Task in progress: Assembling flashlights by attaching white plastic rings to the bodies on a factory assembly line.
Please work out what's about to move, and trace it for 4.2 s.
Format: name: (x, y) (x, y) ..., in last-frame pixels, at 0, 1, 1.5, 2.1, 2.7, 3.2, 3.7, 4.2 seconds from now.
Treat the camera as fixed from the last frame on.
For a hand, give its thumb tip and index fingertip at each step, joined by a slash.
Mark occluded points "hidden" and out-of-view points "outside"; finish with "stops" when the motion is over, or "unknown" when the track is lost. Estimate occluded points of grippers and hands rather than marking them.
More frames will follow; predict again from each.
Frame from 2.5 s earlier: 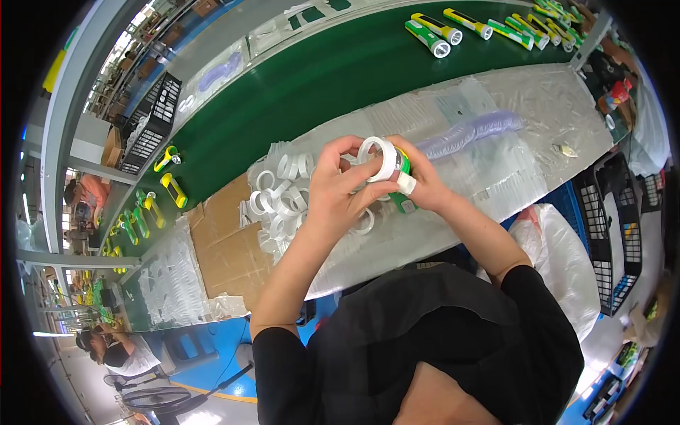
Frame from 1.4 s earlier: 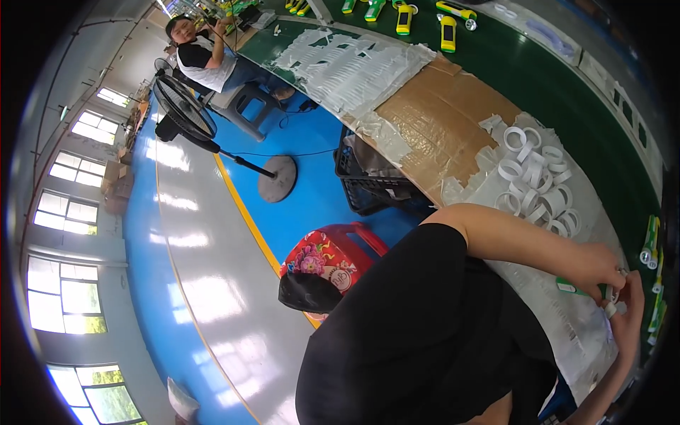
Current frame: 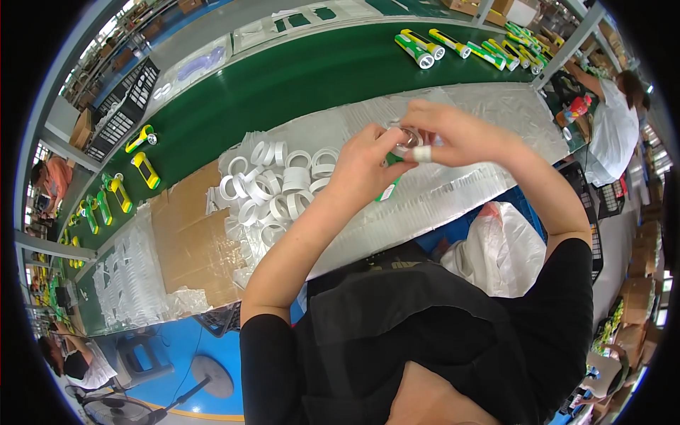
green and yellow flashlight: (395, 172) (352, 109) (380, 51) (389, 47) stops
green and yellow flashlight: (146, 170) (146, 170) (146, 169) (363, 158) (389, 220) (424, 201) (403, 209) (390, 206)
white plastic ring: (410, 139) (374, 93) (395, 63) (401, 56) stops
left hand: (410, 165)/(406, 144) (347, 132)/(339, 94) (159, 173)/(151, 165) (341, 183)/(329, 145) (379, 195)/(390, 175) (376, 165)/(373, 138) (381, 188)/(392, 165) (370, 178)/(379, 153)
right hand: (404, 152)/(413, 127) (362, 83)/(356, 83) (388, 62)/(394, 49) (360, 147)/(354, 125) (359, 209)/(350, 186) (423, 168)/(406, 161) (386, 190)/(374, 178) (380, 182)/(366, 169)

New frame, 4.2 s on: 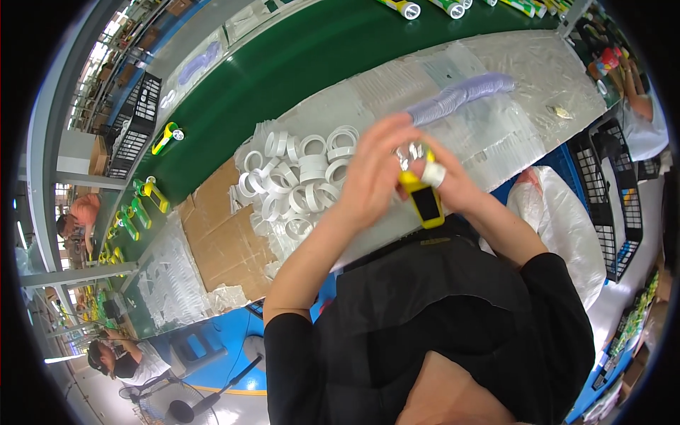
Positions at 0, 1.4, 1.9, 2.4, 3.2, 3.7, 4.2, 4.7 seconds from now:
green and yellow flashlight: (422, 191) (418, 154) (423, 156) (423, 164) (425, 166) (420, 165) (404, 186) (349, 24)
white plastic ring: hidden (417, 114) (428, 116) (429, 113) (433, 114) (432, 109) (468, 122) (387, 21)
left hand: (396, 157)/(404, 127) (423, 156)/(416, 118) (437, 146)/(428, 118) (436, 141)/(428, 114) (445, 136)/(434, 112) (442, 138)/(431, 116) (450, 224)/(462, 167) (212, 87)/(184, 89)
right hand: (410, 161)/(392, 145) (437, 135)/(426, 100) (456, 118)/(437, 105) (426, 124)/(449, 101) (450, 145)/(437, 98) (428, 114)/(438, 92) (468, 136)/(431, 88) (381, 15)/(385, 11)

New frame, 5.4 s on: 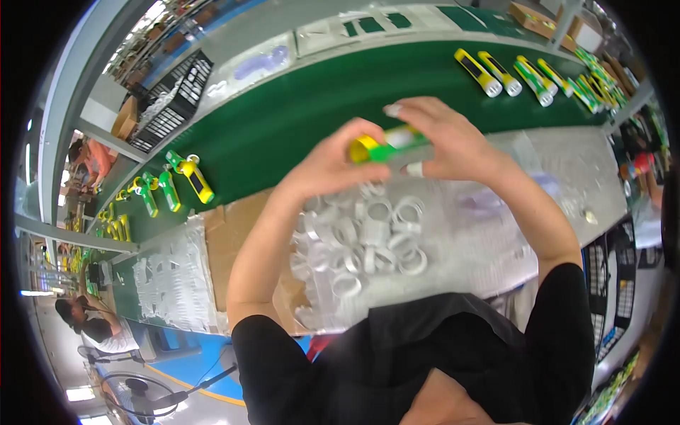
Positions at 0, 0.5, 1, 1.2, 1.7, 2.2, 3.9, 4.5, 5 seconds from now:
green and yellow flashlight: (388, 143) (471, 253) (472, 288) (471, 292) (489, 279) (477, 289) (464, 240) (463, 235) (472, 229)
white plastic ring: hidden hidden hidden hidden hidden hidden (488, 218) (491, 210) (509, 220)
left hand: (384, 174)/(382, 142) (456, 238)/(467, 248) (469, 255)/(478, 246) (486, 278)/(489, 253) (462, 212)/(458, 180) (475, 270)/(488, 248) (482, 257)/(491, 232) (492, 245)/(493, 221) (499, 253)/(510, 213)
right hand: (415, 161)/(396, 111) (459, 281)/(474, 227) (465, 279)/(456, 248) (467, 271)/(453, 250) (502, 250)/(483, 236) (488, 270)/(460, 248) (496, 240)/(495, 199) (498, 230)/(516, 204) (509, 245)/(514, 217)

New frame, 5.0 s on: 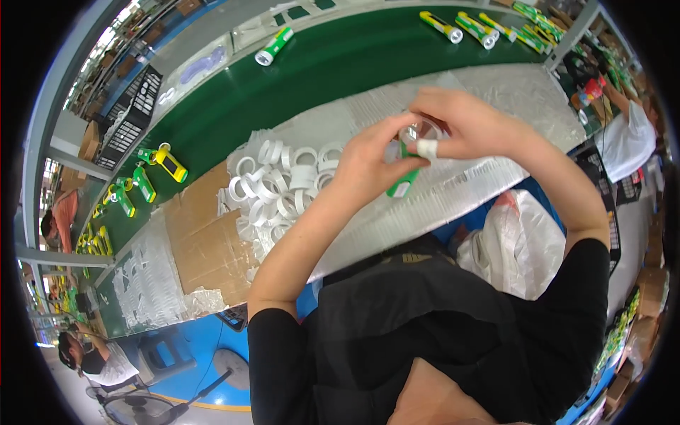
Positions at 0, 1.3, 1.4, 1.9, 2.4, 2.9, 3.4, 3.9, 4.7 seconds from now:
green and yellow flashlight: (407, 167) (381, 29) stops
green and yellow flashlight: (170, 165) (233, 108) (288, 109) (393, 231) (407, 218) (426, 205) (392, 228) (375, 180) (379, 154)
white plastic ring: (421, 132) (391, 37) stops
left hand: (421, 165)/(413, 119) (254, 123)/(231, 107) (311, 137)/(284, 104) (380, 176)/(389, 165) (404, 186)/(398, 147) (384, 160)/(376, 128) (379, 202)/(392, 177) (321, 177)/(318, 163) (353, 174)/(341, 159)
right hand: (423, 150)/(420, 124) (317, 87)/(313, 88) (314, 96)/(317, 100) (388, 242)/(370, 207) (401, 181)/(388, 164) (424, 177)/(403, 164) (387, 198)/(369, 187) (393, 149)/(372, 136) (380, 152)/(369, 130)

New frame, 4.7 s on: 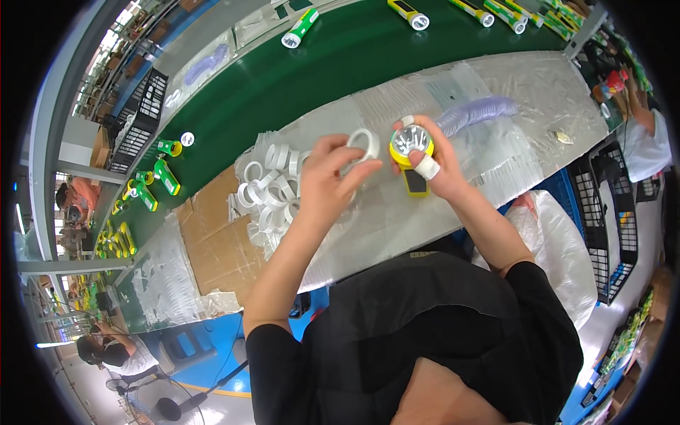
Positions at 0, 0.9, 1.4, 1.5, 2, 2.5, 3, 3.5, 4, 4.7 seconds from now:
green and yellow flashlight: (407, 13) (407, 13) (407, 13) (407, 13) (407, 13) (407, 13) (407, 13) (407, 13) (382, 18) (430, 8)
green and yellow flashlight: (413, 165) (423, 172) (426, 168) (425, 169) (422, 163) (421, 167) (422, 158) (398, 135) (397, 77) (392, 18)
green and yellow flashlight: (169, 148) (169, 148) (169, 148) (169, 148) (169, 148) (169, 148) (169, 148) (169, 148) (169, 148) (335, 151)
white plastic ring: (362, 146) (439, 143) (444, 143) (443, 136) (434, 135) (435, 133) (437, 127) (416, 119) (416, 23) (406, 27)
left hand: (380, 172)/(366, 156) (443, 175)/(439, 143) (451, 170)/(442, 143) (452, 169)/(442, 141) (446, 161)/(433, 134) (445, 161)/(437, 134) (442, 157)/(437, 133) (406, 164)/(401, 131) (192, 120)/(176, 122) (354, 176)/(359, 138)
right hand: (410, 152)/(397, 125) (456, 165)/(441, 129) (451, 160)/(446, 128) (446, 151)/(452, 124) (436, 152)/(448, 119) (429, 149)/(448, 118) (432, 145)/(443, 116) (400, 106)/(383, 84) (407, 22)/(412, 15) (373, 164)/(328, 125)

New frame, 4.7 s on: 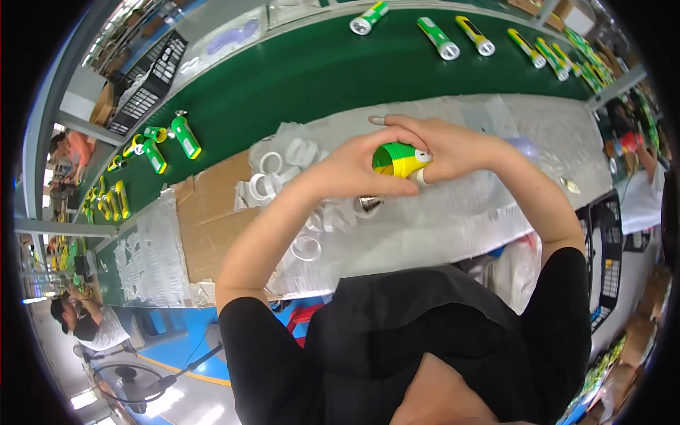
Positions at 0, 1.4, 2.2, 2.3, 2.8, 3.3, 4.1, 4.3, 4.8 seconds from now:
green and yellow flashlight: (399, 160) (453, 243) (438, 199) (432, 194) (422, 194) (442, 242) (428, 218) (433, 204) (438, 209)
white plastic ring: hidden hidden hidden (372, 163) (422, 175) (490, 161) (460, 168) (454, 163) (463, 175)
left hand: (408, 188)/(419, 153) (449, 208)/(458, 178) (379, 185)/(376, 151) (379, 178)/(376, 149) (423, 204)/(425, 178) (471, 209)/(468, 178) (460, 199)/(459, 178) (453, 195)/(455, 172) (456, 200)/(461, 177)
right hand: (421, 179)/(384, 131) (474, 220)/(450, 198) (449, 181)/(427, 157) (439, 179)/(422, 154) (424, 190)/(411, 156) (488, 160)/(485, 129) (459, 184)/(476, 157) (451, 181)/(473, 155) (457, 194)/(474, 159)

